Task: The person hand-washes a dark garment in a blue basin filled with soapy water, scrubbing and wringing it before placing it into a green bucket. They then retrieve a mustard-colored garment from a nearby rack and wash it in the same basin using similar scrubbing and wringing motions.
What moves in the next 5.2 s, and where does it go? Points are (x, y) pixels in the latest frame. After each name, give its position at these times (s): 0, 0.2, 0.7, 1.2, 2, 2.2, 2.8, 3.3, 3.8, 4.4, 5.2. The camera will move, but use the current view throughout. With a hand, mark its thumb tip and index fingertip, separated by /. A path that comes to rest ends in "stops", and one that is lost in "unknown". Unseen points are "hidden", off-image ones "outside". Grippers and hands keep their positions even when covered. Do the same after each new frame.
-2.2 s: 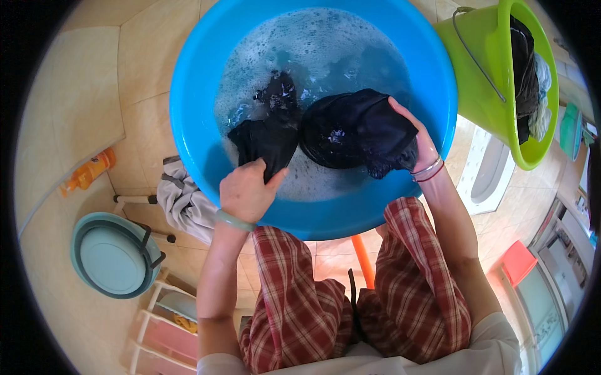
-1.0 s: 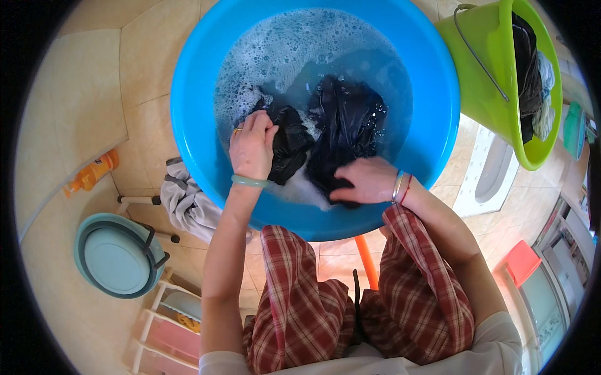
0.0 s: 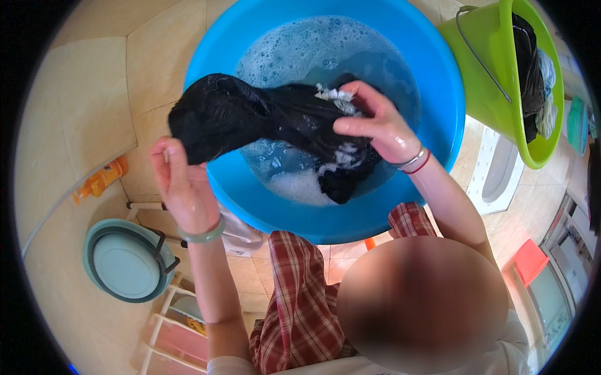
black garment with white lace trim: (272, 114) (302, 92) (324, 91) (307, 104) (305, 92) (301, 93) (295, 113) (298, 116) (300, 113) (303, 110) (300, 122)
left hand: (169, 144)/(169, 138) (236, 128)/(229, 120) (287, 122)/(269, 108) (290, 115)/(276, 87) (264, 105)/(289, 96) (273, 102)/(295, 94) (264, 119)/(259, 109) (262, 96)/(286, 89) (278, 106)/(287, 96) (256, 113)/(257, 103) (271, 102)/(276, 90)
right hand: (337, 127)/(335, 99) (360, 87)/(355, 78) (370, 52)/(367, 41) (323, 92)/(320, 65) (257, 175)/(273, 160) (261, 142)/(277, 141) (316, 93)/(322, 65) (276, 191)/(277, 171) (255, 181)/(266, 176) (332, 65)/(339, 61) (259, 208)/(261, 195)

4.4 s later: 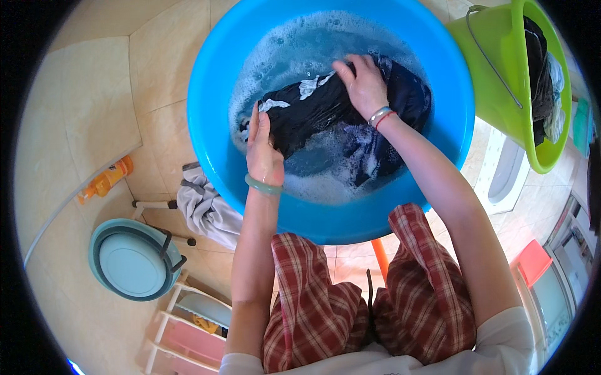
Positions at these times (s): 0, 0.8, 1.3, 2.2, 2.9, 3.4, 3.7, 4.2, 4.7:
black garment with white lace trim: (308, 110) (305, 124) (304, 106) (286, 125) (298, 109) (308, 117) (307, 133) (293, 123) (292, 110)
left hand: (261, 114)/(262, 103) (275, 103)/(280, 90) (273, 115)/(282, 98) (256, 112)/(282, 100) (266, 108)/(281, 99) (264, 110)/(278, 100) (265, 115)/(270, 107) (268, 107)/(271, 89) (269, 115)/(279, 102)
right hand: (337, 64)/(344, 59) (264, 211)/(267, 198) (259, 160)/(268, 154) (284, 131)/(289, 122) (251, 169)/(268, 164) (320, 65)/(329, 75) (329, 112)/(329, 95) (264, 223)/(259, 210) (250, 164)/(257, 158)

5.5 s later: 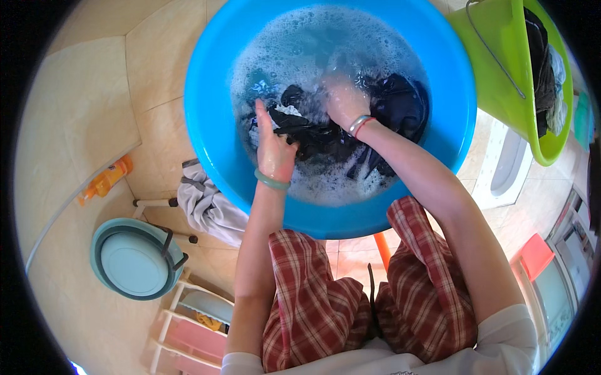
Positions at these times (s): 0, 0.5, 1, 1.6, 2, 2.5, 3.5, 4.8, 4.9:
black garment with white lace trim: (303, 125) (293, 118) (281, 98) (302, 112) (287, 120) (287, 107) (279, 113) (294, 100) (293, 101)
left hand: (257, 110)/(264, 100) (260, 90)/(270, 73) (257, 118)/(269, 104) (245, 104)/(254, 94) (246, 104)/(262, 89) (255, 108)/(269, 98) (249, 102)/(275, 90) (236, 103)/(245, 96) (237, 102)/(245, 94)
right hand: (320, 97)/(319, 80) (258, 215)/(256, 209) (250, 147)/(260, 143) (333, 100)/(321, 83) (267, 206)/(264, 197) (247, 173)/(254, 172) (274, 151)/(279, 140) (324, 91)/(324, 68) (329, 98)/(321, 78)

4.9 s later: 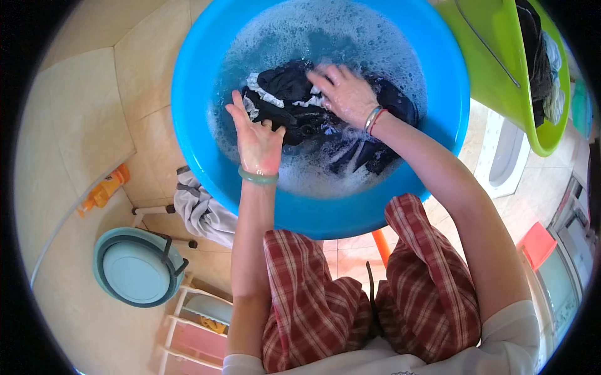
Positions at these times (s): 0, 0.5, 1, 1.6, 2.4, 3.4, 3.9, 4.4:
black garment with white lace trim: (286, 99) (289, 116) (285, 106) (320, 87) (280, 83) (302, 112) (310, 126) (300, 124)
left hand: (229, 103)/(238, 95) (252, 93)/(270, 76) (248, 109)/(263, 94) (250, 105)/(239, 90) (286, 100)/(262, 85) (268, 114)/(264, 98) (251, 129)/(272, 117) (262, 188)/(246, 178)
right hand: (323, 95)/(314, 75) (265, 204)/(260, 192) (242, 179)/(254, 174) (365, 32)/(350, 40) (305, 98)/(302, 80) (335, 65)/(303, 70) (333, 69)/(326, 89) (354, 105)/(371, 96)

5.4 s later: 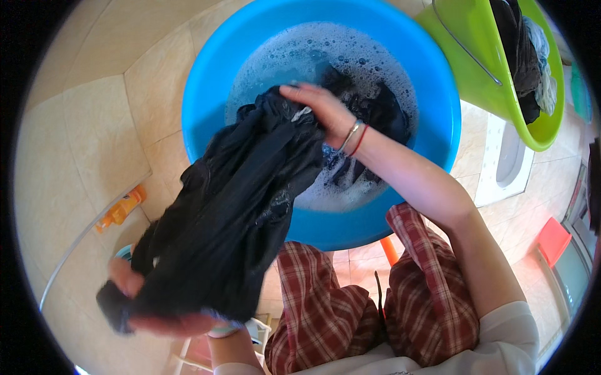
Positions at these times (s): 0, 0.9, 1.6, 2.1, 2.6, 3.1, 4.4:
black garment with white lace trim: (235, 206) (305, 147) (315, 136) (291, 133) (278, 151) (304, 141) (284, 138)
left hand: (169, 295)/(115, 267) (264, 101)/(280, 88) (270, 129)/(277, 116) (248, 131)/(258, 119) (234, 122)/(253, 102) (245, 135)/(254, 123) (252, 135)/(260, 121)
right hand: (287, 86)/(275, 93) (279, 135)/(283, 111) (260, 136)/(270, 135) (307, 118)/(307, 96) (256, 218)/(258, 208) (253, 144)/(262, 142) (236, 193)/(251, 192)

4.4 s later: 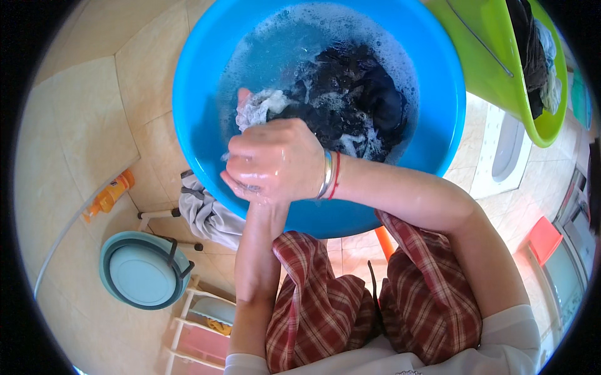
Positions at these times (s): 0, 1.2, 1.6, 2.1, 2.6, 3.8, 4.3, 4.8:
black garment with white lace trim: (291, 117) (298, 99) (277, 129) (281, 142) (276, 93) (320, 134) (311, 121) (362, 166)
left hand: (257, 112)/(266, 100) (243, 126)/(277, 110) (230, 129)/(259, 106) (241, 123)/(252, 112) (241, 116)/(234, 112) (278, 118)/(283, 92) (324, 113)/(286, 101) (386, 196)/(401, 206)
right hand: (238, 172)/(255, 171) (281, 161)/(278, 141) (260, 221)/(253, 215) (265, 131)/(274, 126) (315, 91)/(316, 68) (320, 98)/(328, 98) (348, 75)/(334, 76) (346, 108)/(322, 111)

